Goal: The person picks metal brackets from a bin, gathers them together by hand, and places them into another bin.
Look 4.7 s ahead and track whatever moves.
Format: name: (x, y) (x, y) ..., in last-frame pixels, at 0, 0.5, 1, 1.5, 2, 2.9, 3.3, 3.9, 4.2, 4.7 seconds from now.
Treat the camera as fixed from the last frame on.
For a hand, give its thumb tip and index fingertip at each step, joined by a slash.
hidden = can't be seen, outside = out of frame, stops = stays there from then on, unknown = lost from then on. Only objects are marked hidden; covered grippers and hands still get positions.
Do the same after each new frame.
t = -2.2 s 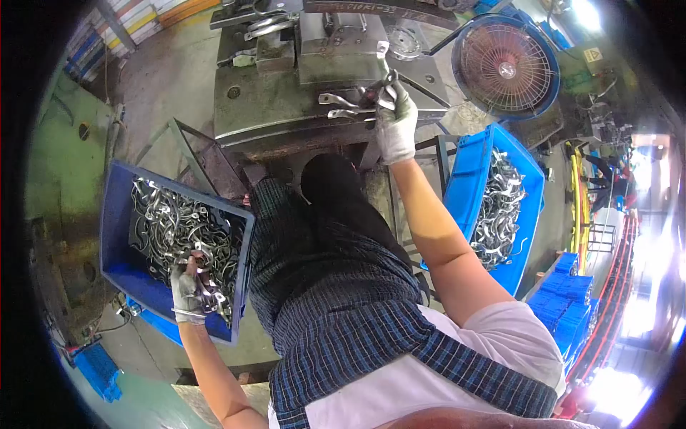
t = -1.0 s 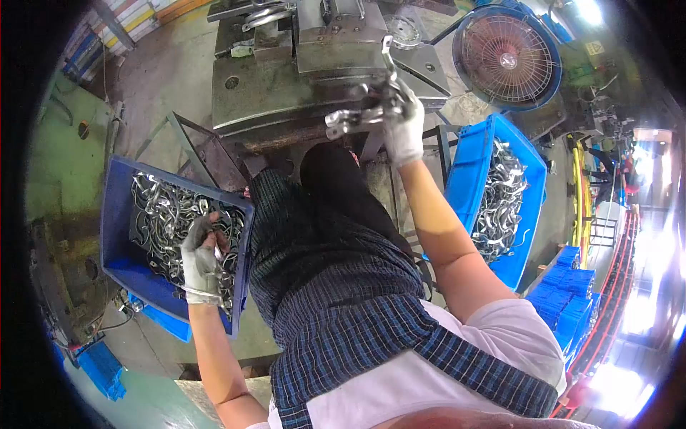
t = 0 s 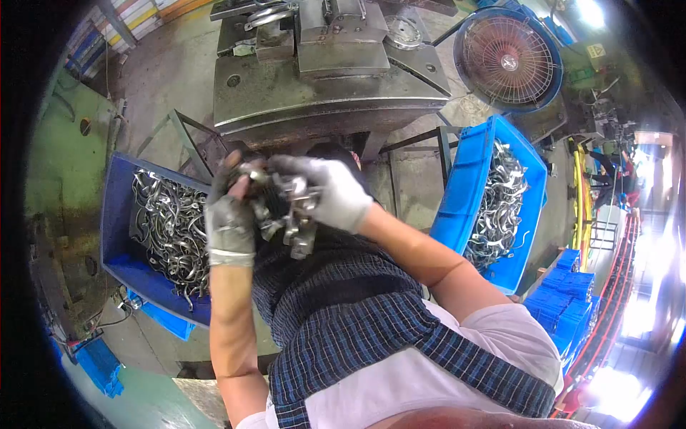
bunch of metal brackets: (294, 206) (379, 106) (373, 98) (436, 131) hidden hidden hidden hidden hidden hidden
bunch of metal brackets: hidden hidden hidden hidden hidden (307, 224) (307, 205) (398, 94) (379, 72) (387, 70)
handful of metal brackets: hidden hidden hidden hidden hidden hidden hidden (218, 275) (205, 248) (193, 237)
left hand: (245, 177)/(239, 156) (219, 193)/(229, 186) (226, 202)/(232, 195) (214, 209)/(221, 200) (248, 236)/(254, 228) (236, 285)/(209, 270) (233, 280)/(218, 272) (220, 270)/(225, 270) (185, 248)/(195, 243) (179, 232)/(187, 224)
right hand: (290, 200)/(281, 162) (379, 102)/(380, 90) (377, 81)/(369, 78) (435, 126)/(447, 111) (504, 162)/(509, 150) (318, 237)/(317, 236) (319, 212)/(317, 217) (402, 99)/(397, 96) (379, 75)/(374, 72) (378, 79)/(383, 73)

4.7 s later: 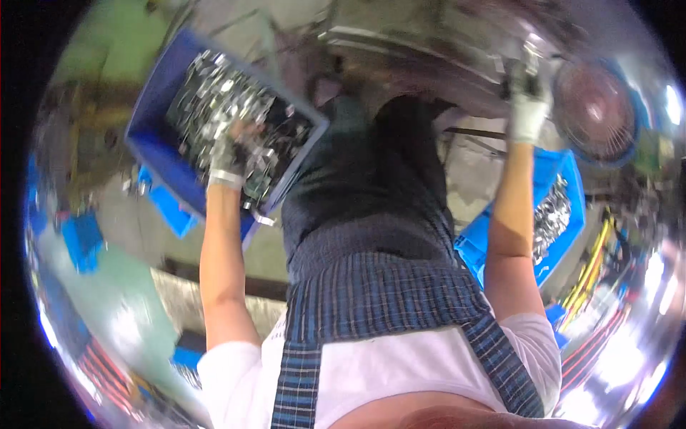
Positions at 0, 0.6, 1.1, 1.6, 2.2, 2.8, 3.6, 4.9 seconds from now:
bunch of metal brackets: (523, 66) (279, 159) (421, 109) (518, 71) (501, 103) (447, 125) (507, 74) (432, 121)
handful of metal brackets: (249, 134) (228, 138) (221, 156) (270, 144) (308, 127) (278, 163) (285, 136) (254, 149)
left hand: (235, 123)/(246, 118) (260, 152)/(257, 149) (193, 157)/(212, 153) (244, 130)/(263, 129) (295, 119)/(313, 118) (279, 149)/(282, 142) (280, 142)/(286, 125) (235, 122)/(249, 119)
right hand: (513, 70)/(517, 67) (260, 141)/(264, 135) (431, 120)/(430, 110) (512, 71)/(519, 64) (500, 93)/(515, 74) (449, 139)/(451, 119) (510, 69)/(522, 59) (443, 110)/(441, 99)

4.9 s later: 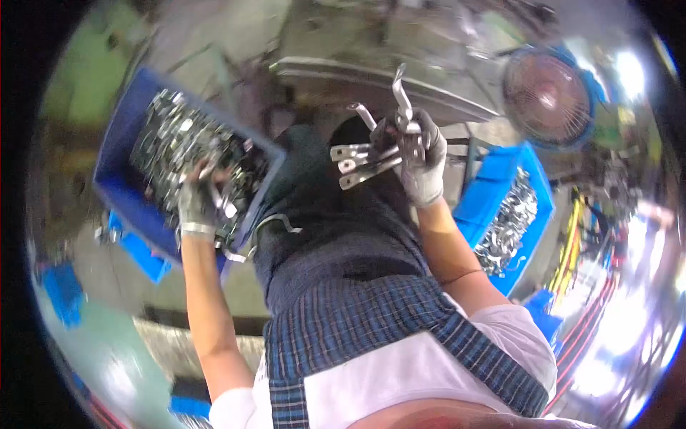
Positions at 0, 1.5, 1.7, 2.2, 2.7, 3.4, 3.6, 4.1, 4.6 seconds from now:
bunch of metal brackets: (384, 139) (318, 190) (345, 172) (447, 84) (441, 91) (357, 161) (419, 133) (438, 138) (447, 143)
left hand: (197, 163)/(209, 158) (305, 166)/(305, 160) (312, 174)/(315, 164) (277, 222)/(274, 216) (246, 162)/(244, 158) (228, 135)/(239, 117) (111, 210)/(108, 197) (174, 202)/(168, 178) (206, 205)/(199, 172)
right hand: (393, 126)/(390, 117) (317, 187)/(308, 157) (344, 173)/(344, 151) (451, 75)/(458, 63) (449, 76)/(462, 62) (358, 153)/(353, 138) (419, 124)/(424, 108) (440, 126)/(440, 112) (447, 130)/(448, 116)

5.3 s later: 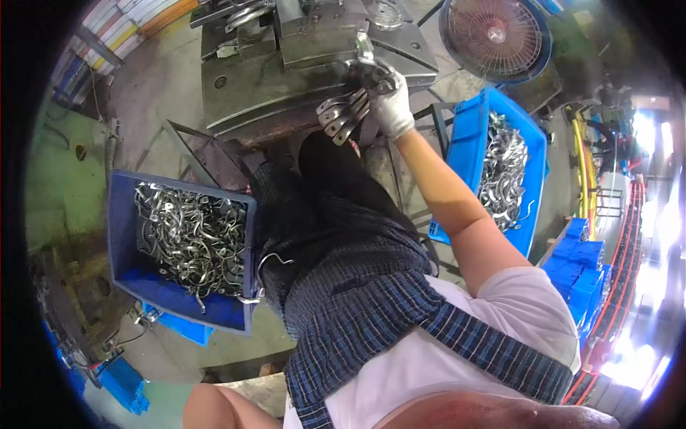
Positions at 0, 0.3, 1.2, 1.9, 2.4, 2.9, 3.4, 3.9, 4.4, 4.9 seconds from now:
bunch of metal brackets: (357, 91) (355, 80) (354, 74) hidden hidden hidden hidden hidden hidden hidden
bunch of metal brackets: hidden hidden hidden hidden hidden (252, 282) (257, 277) (235, 269) (326, 119) (357, 53)
handful of metal brackets: hidden hidden hidden hidden hidden hidden (211, 265) (203, 281) (195, 284) (203, 251)
left hand: (198, 297)/(179, 274) (202, 293)/(182, 270) (264, 276)/(259, 252) (250, 280)/(243, 262) (209, 288)/(193, 279) (215, 277)/(195, 263) (211, 275)/(208, 267) (200, 280)/(194, 278) (176, 274)/(179, 271) (185, 257)/(186, 249)
right hand: (358, 78)/(359, 60) (358, 71)/(361, 52) (358, 67)/(358, 51) (515, 162)/(524, 146) (276, 267)/(264, 254) (257, 271)/(262, 265) (266, 274)/(256, 272) (248, 267)/(243, 258) (345, 120)/(336, 129) (354, 59)/(351, 54)

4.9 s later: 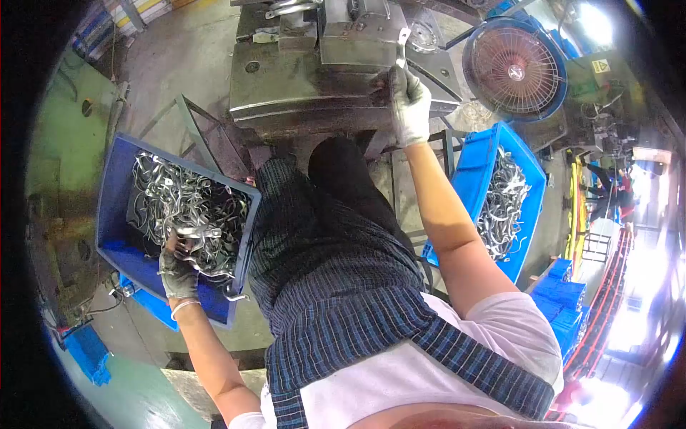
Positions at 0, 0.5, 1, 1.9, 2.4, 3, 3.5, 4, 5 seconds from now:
bunch of metal brackets: (394, 70) (386, 68) (201, 228) (394, 89) (390, 80) (220, 248) (299, 177) (391, 80) (246, 237)
handful of metal brackets: (199, 236) (188, 234) (176, 242) (206, 246) (205, 243) (187, 244) (198, 263) (199, 255) (201, 222)
left hand: (180, 239)/(182, 230) (177, 228)/(186, 226) (157, 240)/(174, 234) (193, 232)/(195, 230) (191, 229)/(192, 234) (184, 233)/(190, 233) (174, 244)/(185, 244) (180, 238)/(187, 246) (190, 216)/(212, 218)
right hand: (391, 75)/(388, 70) (380, 78)/(373, 73) (189, 227)/(183, 213) (406, 86)/(399, 82) (403, 78)/(400, 71) (211, 239)/(201, 234) (307, 185)/(300, 163) (394, 85)/(397, 68) (244, 229)/(216, 212)

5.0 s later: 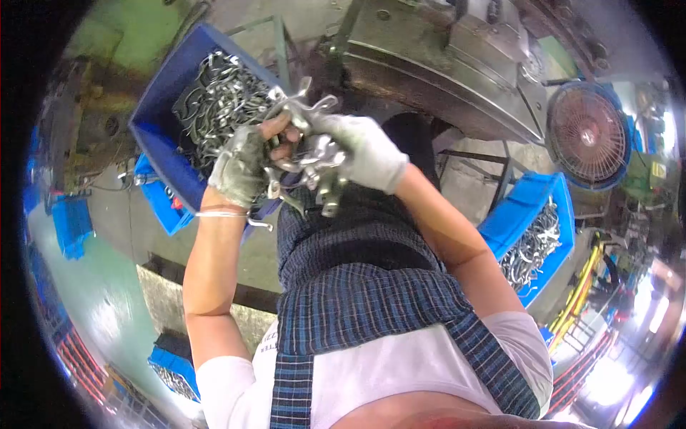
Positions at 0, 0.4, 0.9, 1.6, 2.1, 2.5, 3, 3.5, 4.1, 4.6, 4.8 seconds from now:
bunch of metal brackets: (324, 161) (496, 132) (496, 101) (315, 166) (337, 143) (502, 135) (500, 105) (445, 156) (269, 157) (405, 143) (495, 127)
handful of metal brackets: (287, 123) (242, 168) (260, 148) (268, 125) (290, 145) (233, 173) (255, 150) (267, 132) (219, 136) (242, 166) (237, 167)
left hand: (282, 111)/(297, 126) (212, 136)/(229, 138) (250, 146)/(256, 120) (280, 140)/(271, 131) (280, 148)/(274, 141) (220, 152)/(229, 148) (225, 124)/(238, 117) (247, 115)/(251, 112) (194, 130)/(207, 120) (231, 153)/(235, 142) (216, 147)/(224, 143)
right hand: (323, 152)/(305, 122) (510, 122)/(505, 108) (507, 97)/(515, 82) (312, 148)/(298, 133) (320, 127)/(312, 120) (514, 126)/(516, 112) (509, 95)/(511, 84) (438, 126)/(450, 93) (266, 151)/(258, 133) (415, 136)/(419, 105) (495, 114)/(512, 101)

